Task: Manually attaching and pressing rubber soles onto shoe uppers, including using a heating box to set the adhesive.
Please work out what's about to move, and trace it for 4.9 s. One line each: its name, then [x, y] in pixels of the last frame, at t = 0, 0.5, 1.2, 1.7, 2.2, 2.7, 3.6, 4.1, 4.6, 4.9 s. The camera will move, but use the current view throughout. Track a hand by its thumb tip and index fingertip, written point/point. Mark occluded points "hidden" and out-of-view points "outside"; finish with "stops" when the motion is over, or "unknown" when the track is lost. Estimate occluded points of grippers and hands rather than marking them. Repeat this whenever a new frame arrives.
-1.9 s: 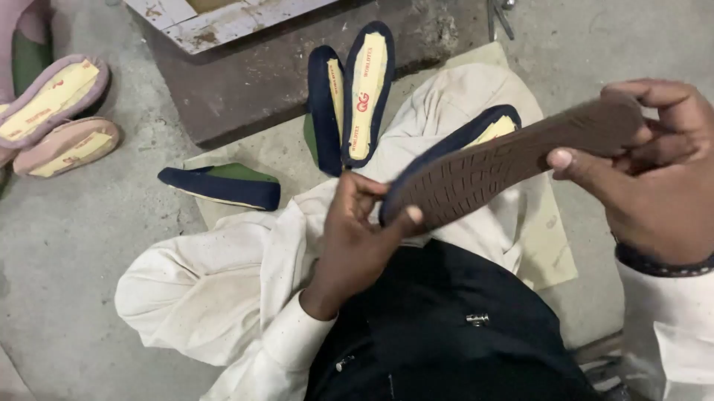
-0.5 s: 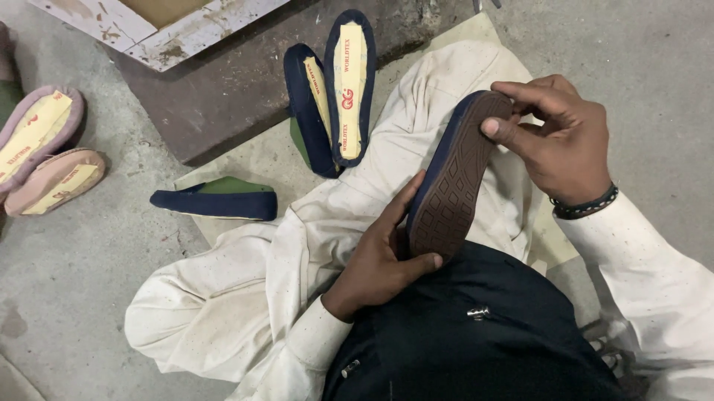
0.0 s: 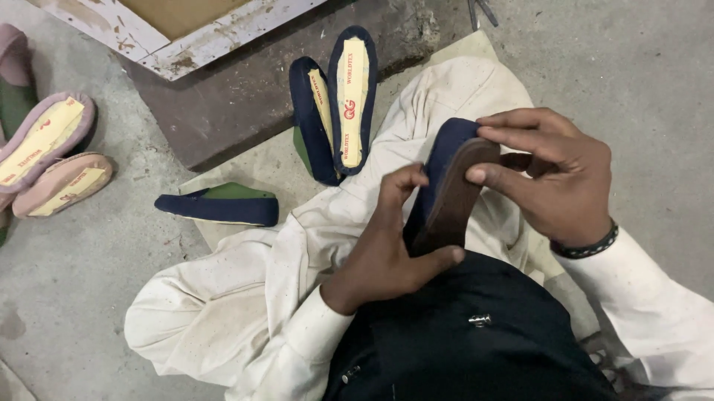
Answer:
brown rubber sole: [455, 198] [449, 223] [430, 221] [420, 216] [379, 236] [394, 239] [400, 234] [398, 243] [411, 238] [406, 220]
navy and green shoe upper: [437, 178] [444, 179] [456, 212] [438, 202] [385, 212] [396, 213] [414, 215] [413, 218] [430, 228] [423, 206]
left hand: [457, 250]/[427, 180] [460, 211]/[443, 137] [401, 134]/[432, 109] [397, 160]/[394, 122] [382, 232]/[365, 168] [384, 214]/[363, 179] [380, 201]/[382, 162] [390, 205]/[397, 178] [393, 180]/[391, 176] [408, 219]/[373, 144]
right hand: [468, 170]/[481, 130] [463, 206]/[482, 196] [434, 170]/[437, 111] [445, 208]/[438, 160] [379, 253]/[398, 229] [392, 234]/[402, 204] [403, 226]/[410, 179] [385, 219]/[397, 201] [393, 202]/[396, 182] [430, 250]/[437, 210]

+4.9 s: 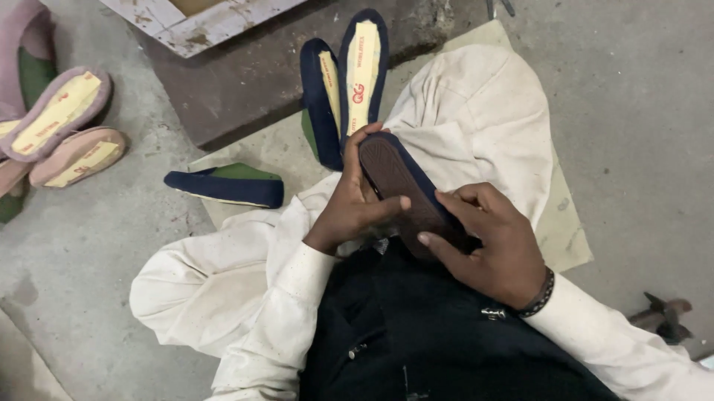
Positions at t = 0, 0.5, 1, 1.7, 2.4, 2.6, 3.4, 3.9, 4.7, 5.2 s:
brown rubber sole: [406, 200] [414, 197] [415, 193] [414, 196] [406, 201] [402, 202] [410, 197] [413, 208] [409, 202] [427, 191]
navy and green shoe upper: [424, 187] [433, 189] [431, 185] [429, 182] [426, 195] [423, 193] [430, 186] [434, 195] [428, 189] [406, 185]
left hand: [408, 200]/[377, 124] [423, 208]/[387, 120] [431, 199]/[390, 111] [431, 188]/[382, 120] [431, 224]/[394, 179] [430, 221]/[392, 178] [434, 195]/[400, 173] [446, 224]/[407, 189] [457, 205]/[409, 188] [443, 240]/[398, 176]
right hand: [429, 231]/[437, 192] [432, 227]/[446, 201] [432, 219]/[449, 200] [429, 204]/[440, 187] [436, 264]/[443, 201] [432, 241]/[443, 198] [433, 206]/[452, 197] [440, 251]/[457, 206] [440, 262]/[454, 208] [533, 223]/[506, 181]

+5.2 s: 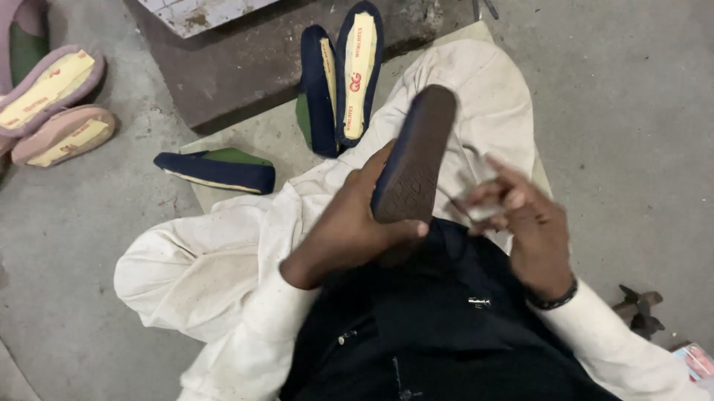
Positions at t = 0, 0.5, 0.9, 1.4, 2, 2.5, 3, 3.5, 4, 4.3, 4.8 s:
brown rubber sole: [417, 162] [410, 181] [416, 168] [415, 162] [410, 174] [430, 186] [430, 180] [439, 173] [383, 117] [361, 133] [342, 154]
navy and green shoe upper: [397, 156] [426, 166] [431, 152] [430, 148] [422, 154] [420, 146] [430, 148] [437, 156] [399, 110] [383, 125] [362, 142]
left hand: [432, 204]/[390, 151] [391, 152]/[383, 88] [420, 165]/[391, 99] [419, 159]/[383, 97] [418, 165]/[380, 113] [408, 158]/[411, 125] [395, 123]/[411, 111] [396, 56]/[416, 107] [315, 15]/[356, 72] [284, 51]/[333, 54] [257, 89]/[288, 77]
right hand: [515, 189]/[491, 158] [451, 224]/[457, 178] [448, 203]/[454, 171] [443, 199]/[451, 169] [422, 183]/[439, 160] [416, 167]/[430, 140] [430, 111]/[416, 111] [434, 30]/[446, 107] [410, 202]/[404, 149] [391, 221]/[396, 136] [384, 231]/[387, 147]

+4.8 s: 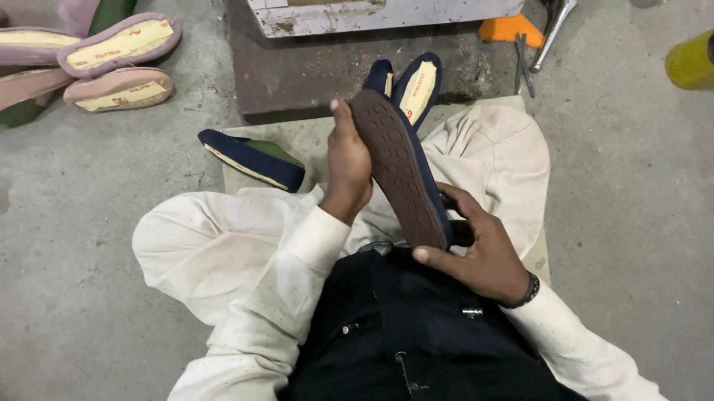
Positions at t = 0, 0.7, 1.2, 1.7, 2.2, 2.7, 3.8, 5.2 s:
brown rubber sole: [399, 173] [440, 204] [447, 208] [458, 197] [324, 179] [137, 220] [90, 284] [90, 284]
navy and green shoe upper: [422, 167] [421, 187] [429, 192] [439, 191] [327, 186] [126, 238] [93, 301] [93, 301]
left hand: [340, 100]/[357, 96] [443, 198]/[427, 143] [453, 209]/[428, 151] [447, 214]/[420, 158] [305, 167]/[306, 154] [122, 228]/[115, 234] [206, 179]/[217, 163] outside
right hand: [414, 250]/[432, 178] [472, 132]/[449, 136] [473, 141]/[459, 143] [500, 149]/[476, 144] [339, 179]/[331, 138] [151, 275]/[128, 220] [239, 173]/[230, 178] unknown

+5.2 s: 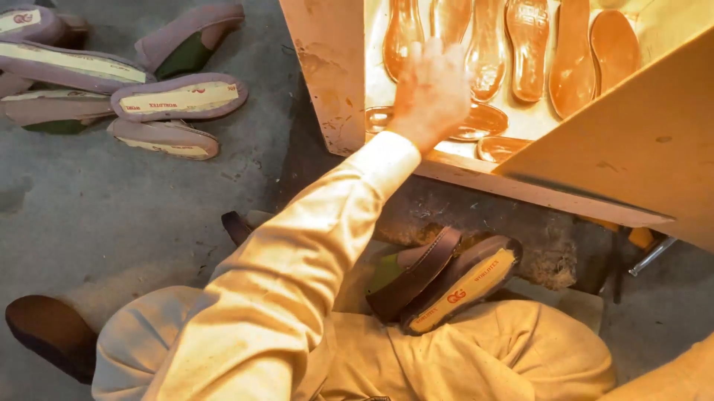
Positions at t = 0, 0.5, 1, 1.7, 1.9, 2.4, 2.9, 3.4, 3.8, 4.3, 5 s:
brown rubber sole: [527, 47] [532, 23] [415, 164] [408, 396] outside outside outside outside outside outside outside
navy and green shoe upper: [462, 286] [462, 286] [462, 286] [462, 286] [462, 286] [498, 278] outside outside outside outside outside
left hand: [462, 70]/[455, 70] [529, 70]/[517, 47] [409, 228]/[421, 175] [298, 273]/[258, 251] [328, 270]/[296, 247] [497, 298]/[500, 263] outside outside outside outside outside

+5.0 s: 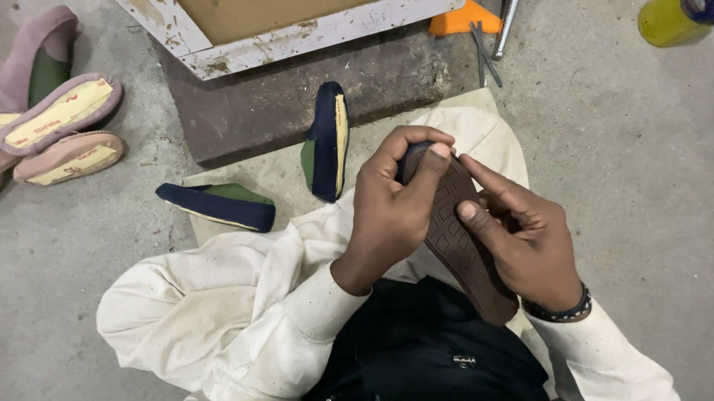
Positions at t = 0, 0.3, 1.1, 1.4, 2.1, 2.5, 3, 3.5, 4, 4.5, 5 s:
brown rubber sole: [460, 234] [501, 201] [481, 233] [477, 232] [472, 239] [465, 260] [466, 265] [412, 252] stops
navy and green shoe upper: [424, 184] [458, 176] [466, 212] [461, 213] [452, 218] [470, 211] [468, 212] [431, 227] [422, 235] [424, 237] [429, 249]
left hand: [438, 146]/[445, 141] [394, 209]/[382, 194] [443, 299]/[446, 223] [441, 301]/[442, 225] [464, 275]/[441, 190] [478, 230]/[472, 173] [468, 223]/[467, 182] [390, 194]/[400, 164] [407, 226]/[394, 162] [415, 240]/[396, 171] [412, 200]/[390, 174]
right hand: [460, 214]/[468, 157] [535, 206]/[570, 156] [509, 200]/[538, 169] [502, 197]/[525, 168] [486, 212]/[506, 180] [482, 233]/[499, 237] [479, 227]/[495, 225] [414, 233]/[438, 202] [403, 258]/[428, 222] [408, 259]/[429, 254] [418, 217]/[424, 214]

